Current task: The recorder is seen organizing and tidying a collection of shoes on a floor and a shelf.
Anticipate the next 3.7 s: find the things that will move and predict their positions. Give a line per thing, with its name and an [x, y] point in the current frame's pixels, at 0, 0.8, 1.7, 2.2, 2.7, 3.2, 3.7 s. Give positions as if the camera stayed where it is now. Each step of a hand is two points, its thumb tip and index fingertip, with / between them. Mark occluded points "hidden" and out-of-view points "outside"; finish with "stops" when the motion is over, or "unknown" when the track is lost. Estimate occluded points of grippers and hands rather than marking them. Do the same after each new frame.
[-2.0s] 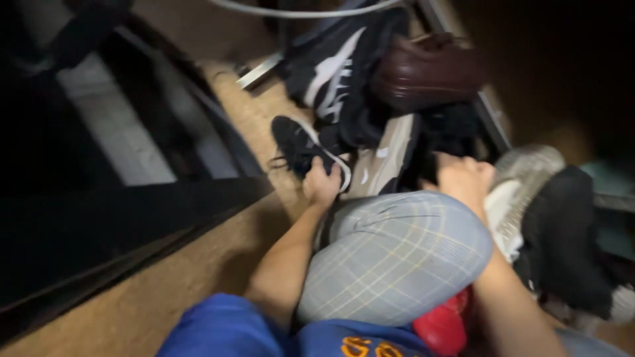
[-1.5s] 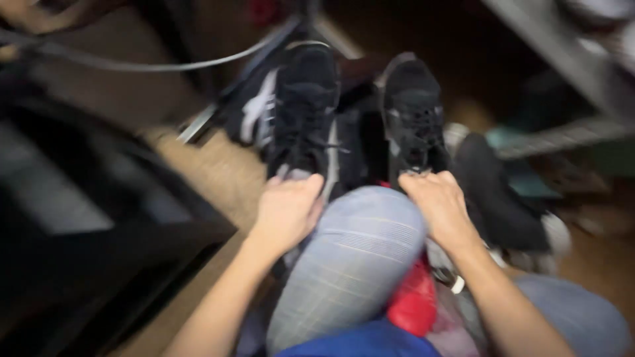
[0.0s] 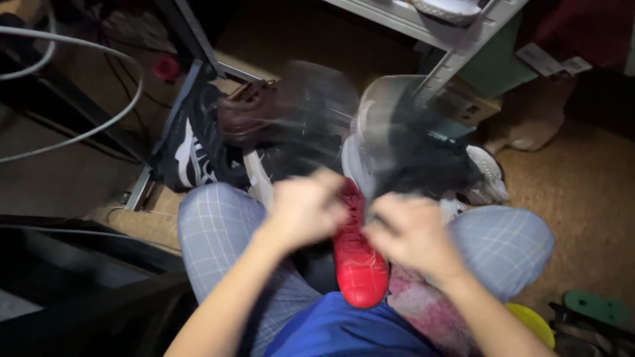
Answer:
black sneaker with white sole: [310, 134] [318, 167] [322, 177] [336, 158] [324, 170] [325, 176] [313, 187]
black sneaker with white sole: [399, 144] [391, 165] [365, 147] [365, 147] [388, 191] [396, 190] [376, 194]
left hand: [338, 208]/[336, 188] [349, 222]/[338, 218] [352, 257]/[355, 242] [347, 239]/[333, 209] [364, 249]/[338, 237] [344, 242]/[326, 195] [327, 257]/[323, 214]
right hand: [375, 222]/[389, 210] [360, 235]/[370, 224] [334, 217]/[330, 174] [334, 205]/[328, 189] [401, 182]/[404, 167] [407, 233]/[422, 217] [405, 258]/[398, 235]

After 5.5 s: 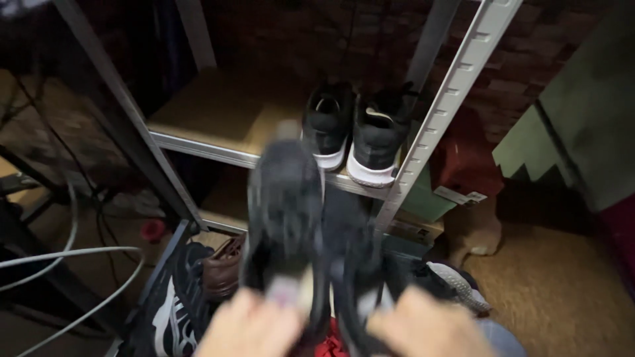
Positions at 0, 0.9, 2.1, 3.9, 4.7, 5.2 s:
black sneaker with white sole: [286, 233] [342, 94] hidden hidden hidden hidden
red sneaker: [332, 343] [332, 343] [332, 343] [311, 285] [270, 341] [270, 341]
brown leather shoe: [223, 268] [223, 268] [223, 268] [223, 268] [242, 258] [246, 259]
black lace-up boot: [417, 278] [417, 278] [357, 269] hidden [374, 271] [376, 279]
left hand: [290, 334]/[295, 316] [349, 114]/[349, 63] [295, 254]/[292, 240] [304, 272]/[301, 269] [222, 262]/[217, 250] [251, 293]/[250, 278]

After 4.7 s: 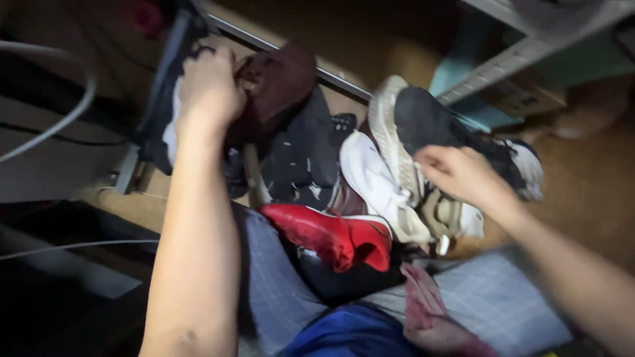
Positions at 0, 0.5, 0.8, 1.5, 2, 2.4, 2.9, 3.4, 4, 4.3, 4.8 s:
brown leather shoe: [273, 87] [277, 88] [328, 123] [279, 102] [303, 120] [322, 151] [350, 162] stops
brown leather shoe: [347, 200] [347, 200] [353, 200] [373, 199] [397, 198] [383, 157] [395, 170] [392, 176] [385, 164] [386, 167] [399, 172]
black lace-up boot: [451, 134] [435, 138] [440, 130] [464, 141] stops
left hand: [244, 87]/[236, 67] [283, 133]/[281, 114] [356, 175]/[350, 146] [283, 122]/[283, 118] [314, 151]/[307, 139] [330, 230]/[333, 196] [371, 206]/[374, 194] [392, 184]/[386, 174] [389, 194]/[374, 181] [365, 187]/[361, 179] [400, 155]/[404, 166]
right hand: [423, 169]/[421, 159] [467, 176]/[476, 165] [449, 171]/[456, 166] [348, 201]/[349, 200] [432, 202]/[436, 190] [405, 254]/[392, 239] [409, 178]/[412, 165] [467, 144]/[460, 146] [401, 203]/[400, 154] [407, 187]/[415, 146] [458, 137]/[452, 155]

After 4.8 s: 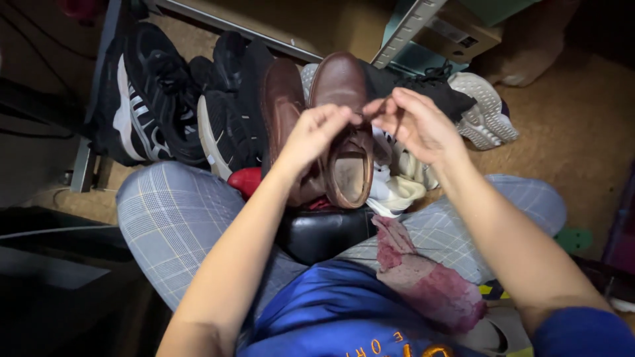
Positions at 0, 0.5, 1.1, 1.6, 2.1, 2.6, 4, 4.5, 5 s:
brown leather shoe: [283, 114] [283, 114] [283, 114] [283, 114] [283, 114] [283, 114] [283, 123] [287, 74] [401, 137]
brown leather shoe: [343, 129] [345, 131] [346, 128] [343, 129] [344, 131] [342, 132] [356, 120] [356, 120] [341, 127]
left hand: [346, 115]/[352, 126] [349, 108]/[345, 104] [354, 120]/[353, 108] [355, 132]/[354, 122] [356, 130]/[345, 126] [316, 134]/[321, 127] [275, 165]/[263, 129] [325, 136]/[288, 102] [374, 218]/[367, 194]
right hand: [397, 91]/[393, 109] [361, 121]/[364, 119] [361, 112]/[356, 105] [365, 139]/[361, 121] [367, 129]/[365, 132] [400, 137]/[403, 135] [302, 128]/[285, 97] [320, 207]/[325, 160] [395, 205]/[408, 181]

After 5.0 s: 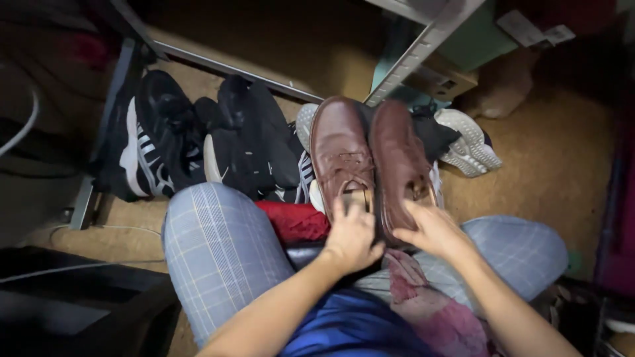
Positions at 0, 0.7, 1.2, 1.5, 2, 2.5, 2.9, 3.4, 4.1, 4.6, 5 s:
brown leather shoe: [402, 169] [395, 153] [368, 160] [420, 176] [377, 161] [356, 177] [345, 183] outside outside outside outside
brown leather shoe: [342, 159] [252, 143] [303, 153] [249, 140] [268, 147] [284, 166] [275, 200] [14, 0] outside outside outside
left hand: [374, 244]/[366, 221] [315, 220]/[313, 215] [316, 225]/[313, 225] [291, 204]/[288, 205] [307, 221]/[305, 220] [323, 231]/[315, 223] [295, 224]/[291, 208] [178, 170]/[149, 127] outside outside outside
right hand: [393, 230]/[404, 208] [377, 225]/[387, 209] [372, 238]/[384, 221] [395, 221]/[408, 206] [365, 225]/[377, 214] [353, 260]/[351, 238] [367, 245]/[365, 232] [328, 142]/[305, 114] outside outside outside

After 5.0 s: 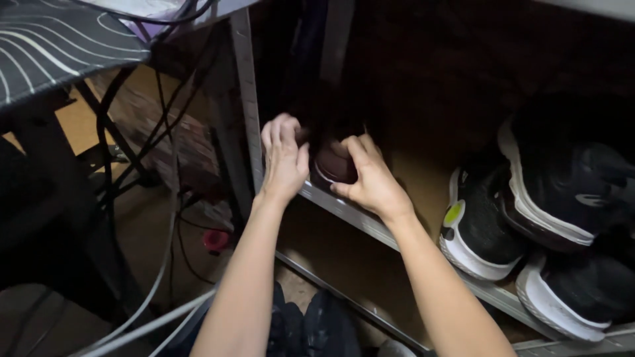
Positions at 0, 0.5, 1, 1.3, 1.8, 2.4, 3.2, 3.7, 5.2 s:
brown leather shoe: [337, 159] [336, 151] [332, 156] [333, 159] [329, 163] [322, 156] hidden hidden hidden
brown leather shoe: [298, 134] [301, 127] [293, 122] [295, 134] [290, 133] [287, 141] hidden hidden hidden
beige strap sandal: hidden hidden hidden hidden hidden hidden hidden [293, 316] [343, 301]
left hand: [304, 144]/[295, 119] [308, 140]/[295, 112] [303, 141]/[311, 119] [302, 163]/[297, 133] [287, 148]/[289, 125] [304, 168]/[302, 125] [302, 329]/[307, 316] [297, 289]/[302, 279] [328, 291]/[326, 283]
right hand: [333, 188]/[337, 145] [326, 187]/[334, 138] [327, 188]/[337, 142] [328, 192]/[337, 144] [324, 196]/[329, 149] [321, 187]/[326, 135] outside [276, 343]/[319, 293] outside

